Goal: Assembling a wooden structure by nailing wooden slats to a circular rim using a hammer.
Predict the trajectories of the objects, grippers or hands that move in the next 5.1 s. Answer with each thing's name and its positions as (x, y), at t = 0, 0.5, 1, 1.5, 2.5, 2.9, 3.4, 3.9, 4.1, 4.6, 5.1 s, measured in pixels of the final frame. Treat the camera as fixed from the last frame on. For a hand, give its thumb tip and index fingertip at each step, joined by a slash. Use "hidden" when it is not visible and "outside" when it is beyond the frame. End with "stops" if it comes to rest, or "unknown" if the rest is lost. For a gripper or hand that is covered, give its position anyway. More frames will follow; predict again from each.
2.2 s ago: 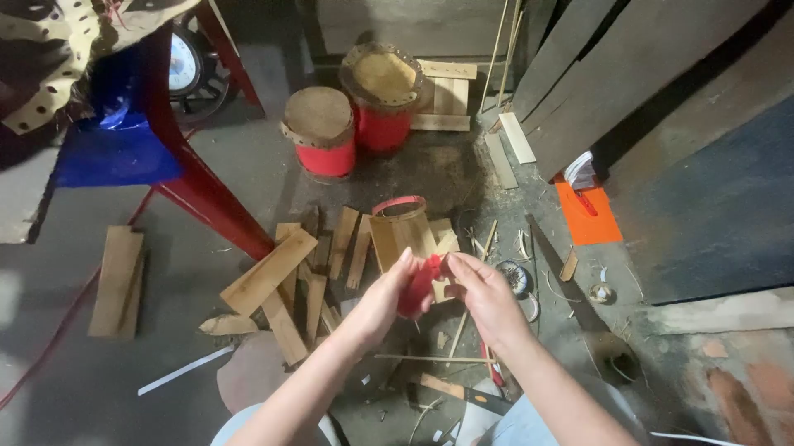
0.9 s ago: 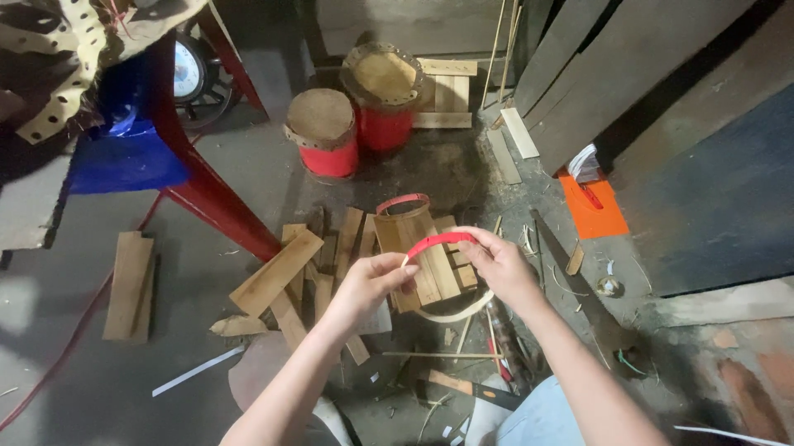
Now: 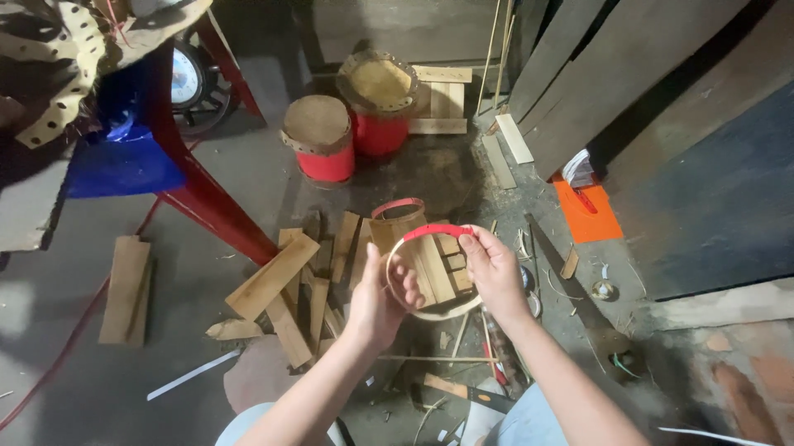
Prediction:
bamboo hoop with red wrapping: (435, 271) (426, 256) (445, 316) (421, 309) (419, 303) (420, 289) (424, 292) (419, 289) (420, 291) (417, 288) (423, 294)
wooden slat assembly with attached rim: (408, 250) (408, 250) (408, 250) (408, 250) (408, 250) (387, 184) (386, 191) stops
left hand: (362, 238)/(396, 269) (366, 224)/(379, 264) (379, 332)/(375, 328) (391, 345)/(383, 326) (402, 315)/(383, 292) (401, 308)/(399, 302) (404, 309)/(402, 305) (405, 300)/(398, 302) (404, 302)/(398, 304) (401, 301)/(394, 298) (402, 303)/(397, 297)
right hand: (463, 235)/(451, 231) (447, 247)/(446, 219) (467, 310)/(476, 321) (445, 303)/(451, 312) (455, 292)/(437, 277) (446, 294)/(445, 267) (445, 296)/(445, 276) (452, 300)/(449, 272) (456, 298)/(454, 271) (454, 298)/(454, 271) (449, 303)/(446, 277)

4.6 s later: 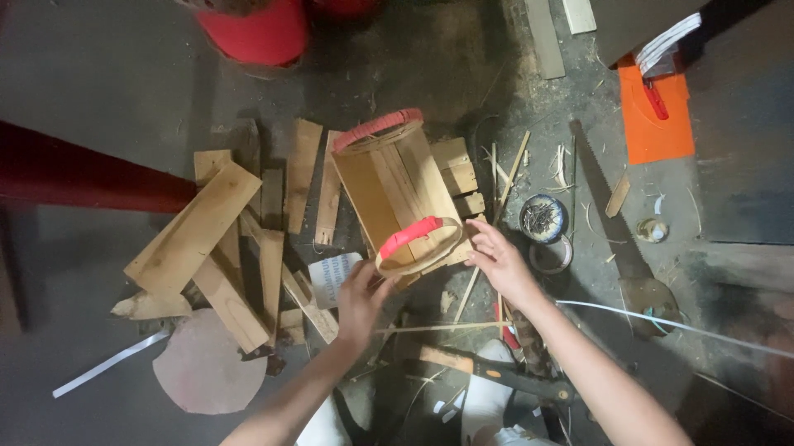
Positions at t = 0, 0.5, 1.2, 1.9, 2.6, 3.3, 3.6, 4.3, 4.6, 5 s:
bamboo hoop with red wrapping: (419, 247) (427, 259) (426, 255) (431, 258) (435, 252) (434, 262) (435, 264) (421, 263) stops
wooden slat assembly with attached rim: (396, 192) (397, 192) (398, 192) (401, 193) (401, 188) (404, 180) stops
left hand: (398, 276)/(386, 266) (399, 279)/(391, 266) (407, 281)/(398, 269) (405, 283)/(397, 279) (409, 279)/(402, 273) (391, 276)/(385, 255) (402, 286)/(392, 251) (398, 271)/(387, 258) (405, 272)/(391, 261) (407, 264)/(401, 254)
right hand: (469, 257)/(471, 218) (461, 266)/(460, 229) (464, 252)/(462, 234) (464, 252)/(467, 238) (466, 254)/(469, 236) (450, 254)/(454, 242) (448, 252)/(455, 246) (444, 261)/(445, 251) stops

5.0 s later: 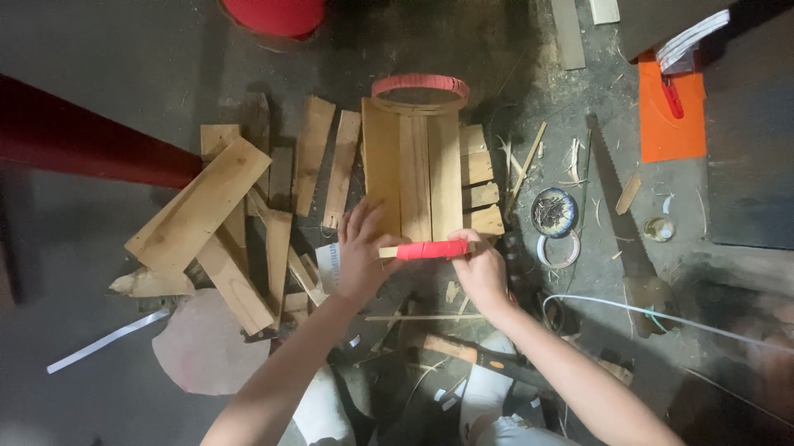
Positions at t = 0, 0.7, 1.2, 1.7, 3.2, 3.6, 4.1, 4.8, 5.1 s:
right hand: (448, 251)/(450, 242) (468, 259)/(472, 228) (567, 225)/(571, 218) (554, 227)/(558, 227) (562, 213)/(560, 208) (564, 209)/(561, 208) (565, 208)/(565, 212) (449, 282)/(442, 272) (435, 269)/(434, 267)

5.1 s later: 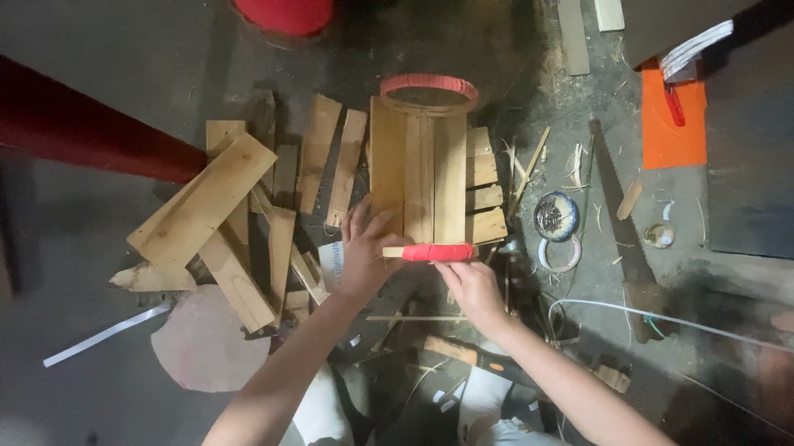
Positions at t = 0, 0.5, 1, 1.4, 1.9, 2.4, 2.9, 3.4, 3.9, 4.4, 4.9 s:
small metal nail: hidden hidden hidden hidden hidden hidden hidden (487, 248) (472, 233) (463, 224) (463, 227)
left hand: (413, 254)/(411, 245) (412, 256)/(408, 249) (413, 258)/(409, 251) (413, 258)/(407, 247) (415, 262)/(406, 243) (412, 289)/(418, 272) (411, 275)/(419, 262) (412, 266)/(417, 259) (419, 252)/(415, 261) (415, 275)/(415, 273) (406, 289)/(414, 269)
right hand: (439, 270)/(438, 268) (435, 277)/(433, 272) (435, 259)/(431, 256) (422, 258)/(415, 253) (421, 256)/(416, 246) (415, 255)/(413, 250) (423, 279)/(425, 277) (487, 248)/(489, 243) (475, 229)/(480, 220) (471, 221)/(476, 213) (470, 224)/(474, 216)

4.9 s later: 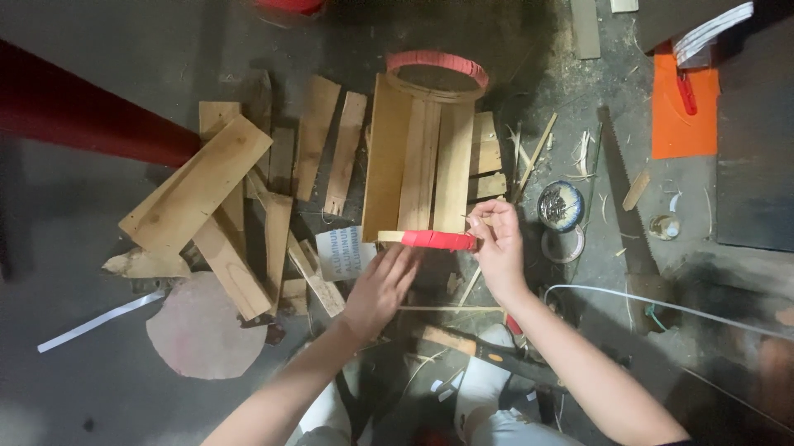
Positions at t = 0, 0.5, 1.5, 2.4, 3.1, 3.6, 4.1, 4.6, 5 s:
bamboo hoop with red wrapping: (428, 239) (422, 250) (422, 250) (419, 249) (408, 244) (410, 249) (415, 235) stops
small metal nail: (468, 217) (457, 230) hidden hidden hidden hidden hidden hidden hidden
left hand: (408, 279)/(416, 259) (405, 281)/(413, 265) (412, 270)/(422, 255) (413, 261)/(424, 249) (410, 252)/(408, 247) (417, 251)/(417, 243) (408, 242)/(402, 253) (405, 244)/(396, 256) (408, 238)/(392, 256)
right hand: (475, 215)/(480, 206) (460, 228)/(466, 214) (425, 235)/(411, 211) (418, 235)/(396, 226) (423, 233)/(387, 201) (423, 235)/(396, 202) (438, 258)/(441, 240) (453, 253)/(447, 244) (445, 255)/(445, 248)

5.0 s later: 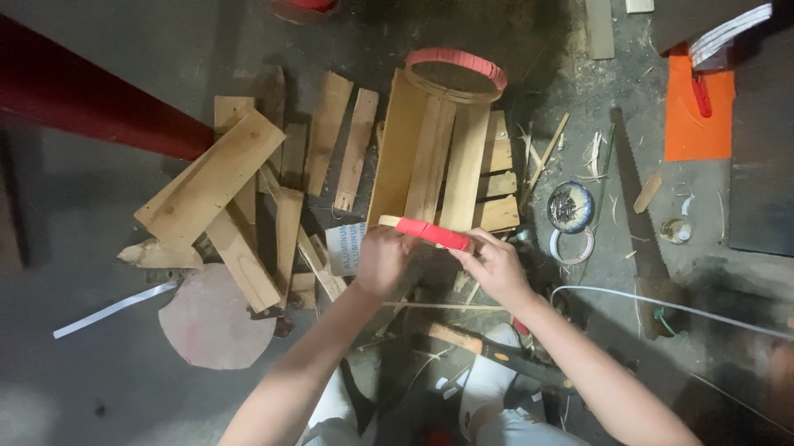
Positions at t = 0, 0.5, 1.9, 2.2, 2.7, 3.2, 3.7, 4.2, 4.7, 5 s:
claw hammer: (486, 347) (486, 347) (462, 283) (460, 280) (464, 280) (461, 274) (462, 280) (456, 273) (486, 342) (534, 306)
left hand: (415, 235)/(400, 252) (427, 239)/(421, 242) (419, 242)/(410, 244) (419, 239)/(414, 235) (418, 241)/(411, 238) (411, 238)/(412, 238) (414, 238)/(417, 238) (414, 237)/(417, 236) (408, 241)/(417, 229) (413, 240)/(418, 230)
right hand: (453, 252)/(453, 245) (463, 273)/(476, 242) (460, 295)/(468, 283) (461, 289)/(466, 279) (465, 289)/(468, 281) (464, 284)/(470, 275) (462, 290)/(468, 281) (458, 285)/(463, 274) (488, 350)/(487, 335) (544, 302)/(535, 306)

